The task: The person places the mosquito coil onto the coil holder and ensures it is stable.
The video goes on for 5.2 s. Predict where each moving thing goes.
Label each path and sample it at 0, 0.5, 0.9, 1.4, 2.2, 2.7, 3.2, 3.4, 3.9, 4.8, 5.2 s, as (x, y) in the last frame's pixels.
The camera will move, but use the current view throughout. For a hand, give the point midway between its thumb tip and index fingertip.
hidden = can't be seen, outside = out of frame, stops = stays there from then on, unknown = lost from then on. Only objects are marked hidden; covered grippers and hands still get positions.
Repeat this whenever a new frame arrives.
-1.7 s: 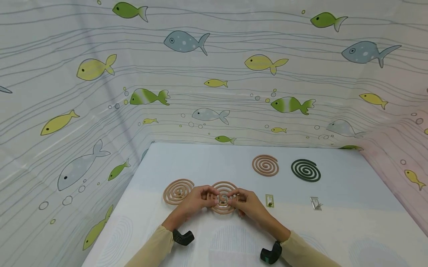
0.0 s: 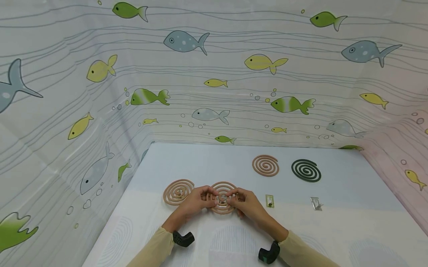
left hand: (214, 201) (214, 201) (214, 201) (214, 200) (214, 197) (213, 192) (212, 186) (214, 183) (223, 175) (240, 167) (245, 166)
right hand: (223, 199) (222, 200) (222, 200) (222, 199) (223, 199) (225, 197) (230, 195) (231, 193) (238, 186) (253, 177) (260, 175)

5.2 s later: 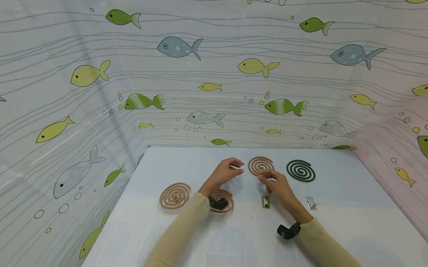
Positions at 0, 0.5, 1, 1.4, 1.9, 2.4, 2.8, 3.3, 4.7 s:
left hand: (240, 168) (244, 166) (248, 167) (250, 166) (248, 167) (249, 169) (249, 169) (248, 167) (252, 166)
right hand: (256, 176) (262, 174) (267, 171) (268, 169) stops

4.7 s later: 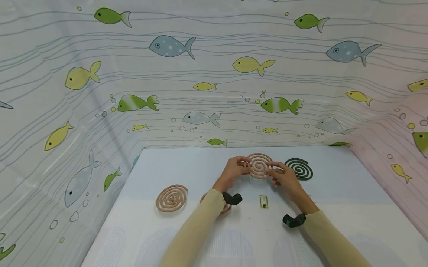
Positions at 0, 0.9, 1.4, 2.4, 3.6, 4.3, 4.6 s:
brown mosquito coil: (259, 165) (259, 170) (260, 172) (261, 179) (263, 189) (264, 195) (264, 196)
left hand: (249, 166) (250, 171) (252, 173) (253, 181) (254, 192) (254, 199) (255, 199)
right hand: (263, 167) (262, 171) (263, 174) (263, 182) (266, 191) (266, 197) (266, 198)

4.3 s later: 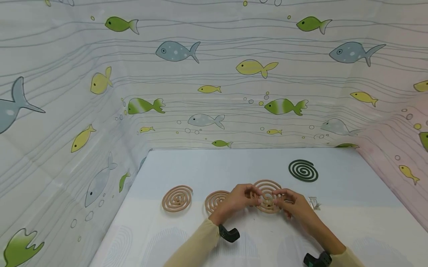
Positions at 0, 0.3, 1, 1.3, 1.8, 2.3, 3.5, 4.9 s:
left hand: (258, 200) (259, 201) (260, 203) (260, 207) (261, 204) (261, 201) (259, 195) (275, 177)
right hand: (270, 198) (270, 200) (272, 203) (271, 206) (271, 203) (270, 202) (271, 200) (295, 183)

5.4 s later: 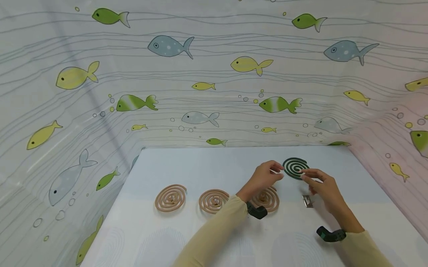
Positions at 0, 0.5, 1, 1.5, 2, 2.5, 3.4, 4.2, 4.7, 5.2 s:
left hand: (281, 173) (289, 173) (292, 174) (290, 172) (285, 170) (285, 170) (283, 171) (286, 167) (288, 169) (291, 171)
right hand: (301, 175) (305, 171) (307, 167) (307, 167) (306, 168) (306, 170) (306, 167) (306, 166) (306, 168) (308, 171)

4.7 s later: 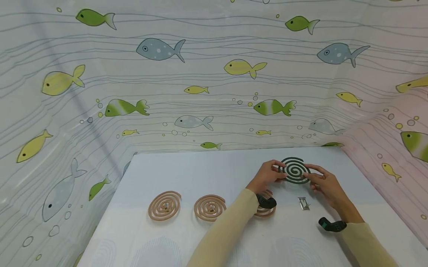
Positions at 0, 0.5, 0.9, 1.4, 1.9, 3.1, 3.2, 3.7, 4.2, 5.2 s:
dark green mosquito coil: (295, 171) (297, 174) (298, 176) (300, 179) (301, 182) (305, 190) (305, 191) (307, 195) (308, 199) (307, 202)
left hand: (284, 172) (288, 175) (290, 178) (292, 182) (294, 185) (299, 194) (300, 195) (301, 200) (299, 203) (300, 206)
right hand: (302, 171) (304, 174) (305, 177) (306, 181) (308, 183) (311, 191) (312, 192) (312, 195) (314, 200) (313, 203)

